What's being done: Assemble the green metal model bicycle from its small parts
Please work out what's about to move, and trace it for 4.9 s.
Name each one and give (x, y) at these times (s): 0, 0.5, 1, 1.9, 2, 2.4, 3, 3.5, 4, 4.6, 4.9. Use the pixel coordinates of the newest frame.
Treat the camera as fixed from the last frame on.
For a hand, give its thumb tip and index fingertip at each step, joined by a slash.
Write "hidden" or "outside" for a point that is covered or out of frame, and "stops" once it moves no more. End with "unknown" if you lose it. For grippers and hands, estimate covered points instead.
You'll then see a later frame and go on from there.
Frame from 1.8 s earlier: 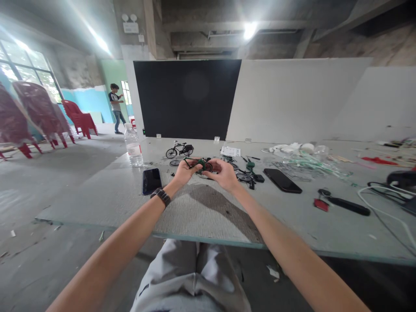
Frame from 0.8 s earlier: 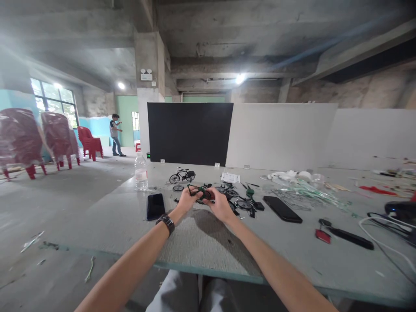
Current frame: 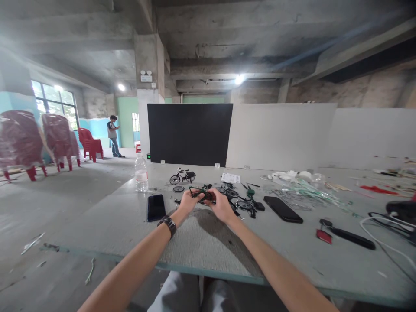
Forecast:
right hand: (205, 200)/(206, 194) (204, 200)/(206, 195) (205, 200)/(205, 195) (205, 200)/(204, 194) (206, 201)/(204, 194) (205, 200)/(205, 194) (202, 202)/(206, 200) stops

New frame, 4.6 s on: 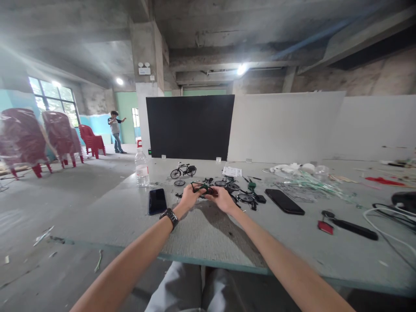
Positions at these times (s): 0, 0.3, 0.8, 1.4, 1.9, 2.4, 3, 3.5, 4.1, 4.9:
right hand: (203, 195)/(207, 196) (205, 194)/(207, 194) (204, 193)/(207, 192) (203, 194)/(208, 193) (203, 195)/(208, 195) (203, 193)/(206, 194) (203, 192)/(207, 193) (203, 190)/(207, 186) stops

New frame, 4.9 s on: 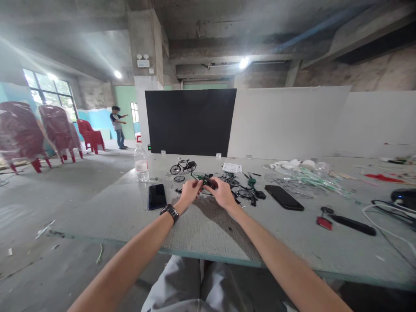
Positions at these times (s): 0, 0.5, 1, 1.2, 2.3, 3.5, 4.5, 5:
right hand: (204, 185)/(208, 184) (208, 187)/(208, 182) (207, 185)/(208, 181) (208, 185)/(207, 181) (207, 186)/(201, 182) (205, 188)/(200, 183) (206, 184)/(204, 183) (206, 186)/(206, 184)

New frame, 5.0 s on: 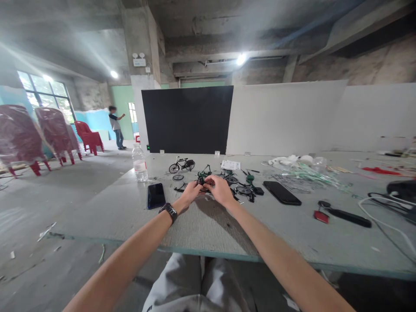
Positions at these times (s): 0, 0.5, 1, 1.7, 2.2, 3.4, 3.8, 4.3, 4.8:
right hand: (205, 184)/(204, 182) (206, 184)/(203, 181) (206, 184)/(202, 181) (206, 185)/(200, 182) (206, 185)/(200, 183) (209, 181)/(207, 175) stops

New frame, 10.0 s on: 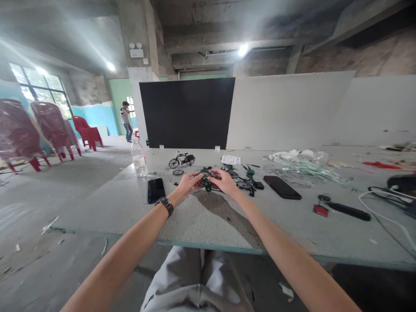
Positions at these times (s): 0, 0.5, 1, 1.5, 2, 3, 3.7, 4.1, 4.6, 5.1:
left hand: (204, 174)/(204, 177) (206, 179)/(206, 178) (205, 179)/(206, 178) (206, 179)/(207, 177) (206, 178)/(206, 177) (204, 177)/(201, 167) (199, 182)/(206, 170) (200, 182)/(208, 172) (200, 174)/(199, 173) (205, 176)/(206, 181)

